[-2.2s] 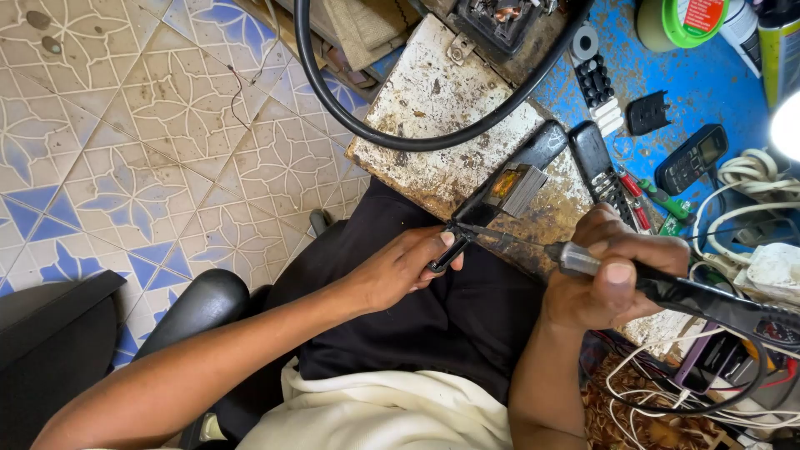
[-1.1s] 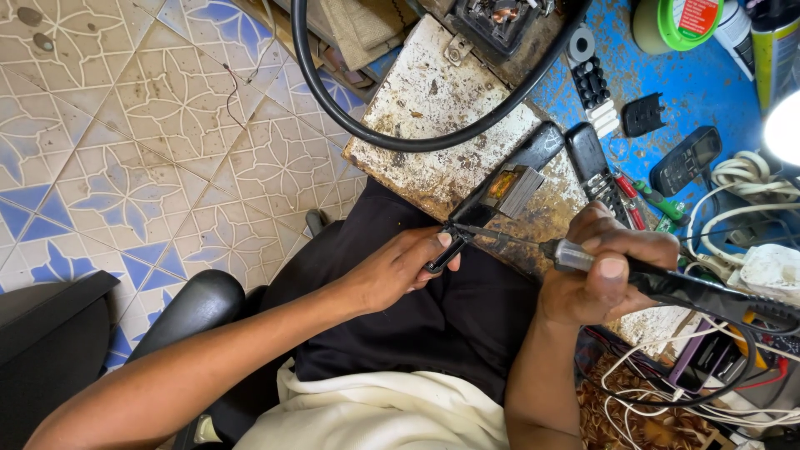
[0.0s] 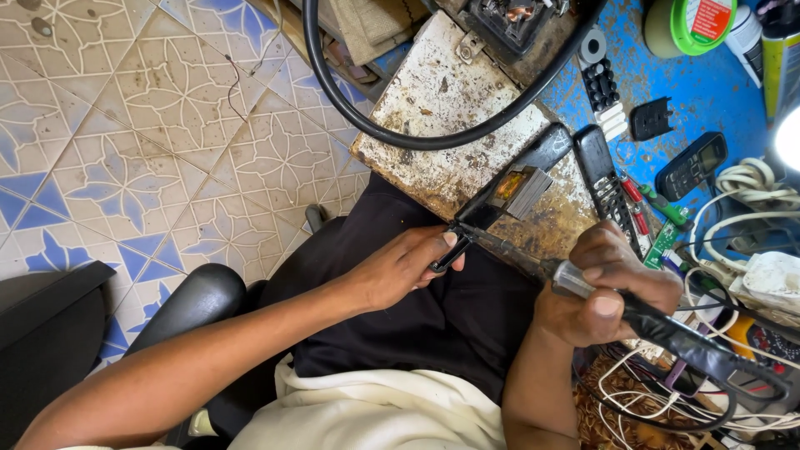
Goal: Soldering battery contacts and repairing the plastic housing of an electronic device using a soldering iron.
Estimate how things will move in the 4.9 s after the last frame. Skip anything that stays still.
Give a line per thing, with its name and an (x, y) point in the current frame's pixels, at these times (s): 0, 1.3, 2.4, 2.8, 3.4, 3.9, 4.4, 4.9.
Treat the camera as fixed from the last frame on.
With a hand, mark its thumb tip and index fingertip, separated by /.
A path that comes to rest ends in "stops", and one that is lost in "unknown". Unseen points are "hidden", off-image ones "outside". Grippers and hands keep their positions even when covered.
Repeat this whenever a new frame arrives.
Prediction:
soldering iron: (579, 283) (576, 286) (569, 302) (570, 302) (573, 301) (610, 279) (619, 283) (579, 176)
left hand: (454, 233)/(453, 273) (454, 232)/(451, 274) (453, 233)/(452, 273) (454, 233)/(452, 273) (453, 234)/(451, 273) (455, 232)/(453, 273) (453, 230)/(467, 265) (439, 211)/(469, 247)
right hand: (613, 294)/(606, 279) (609, 306)/(587, 288) (592, 332)/(586, 302) (592, 331)/(591, 303) (595, 331)/(593, 303) (649, 292)/(645, 285) (609, 315)/(646, 296) (487, 215)/(575, 173)

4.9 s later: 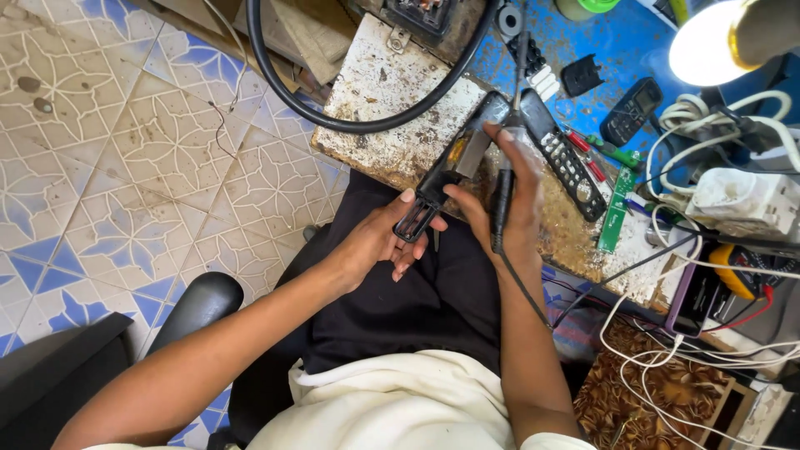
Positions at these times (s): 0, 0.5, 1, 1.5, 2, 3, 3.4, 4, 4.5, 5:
soldering iron: (514, 134) (558, 152) (585, 182) (542, 104) (538, 102) (536, 102) stops
small metal block with amber flux: (470, 153) (506, 167) (525, 190) hidden hidden hidden hidden hidden hidden hidden
left hand: (407, 192)/(443, 224) (405, 199)/(444, 224) (403, 203)/(446, 223) (426, 219)/(441, 235) (423, 218)/(440, 240) (419, 214)/(432, 242) (419, 213)/(431, 241) (420, 212)/(430, 242) (407, 202)/(438, 237) (408, 201)/(428, 241)
right hand: (445, 185)/(508, 131) (488, 185)/(552, 156) (528, 217)/(565, 171) (489, 139)/(501, 108) (483, 139)/(499, 108) (479, 138)/(495, 110) (477, 138)/(494, 112) (471, 138)/(495, 111) stops

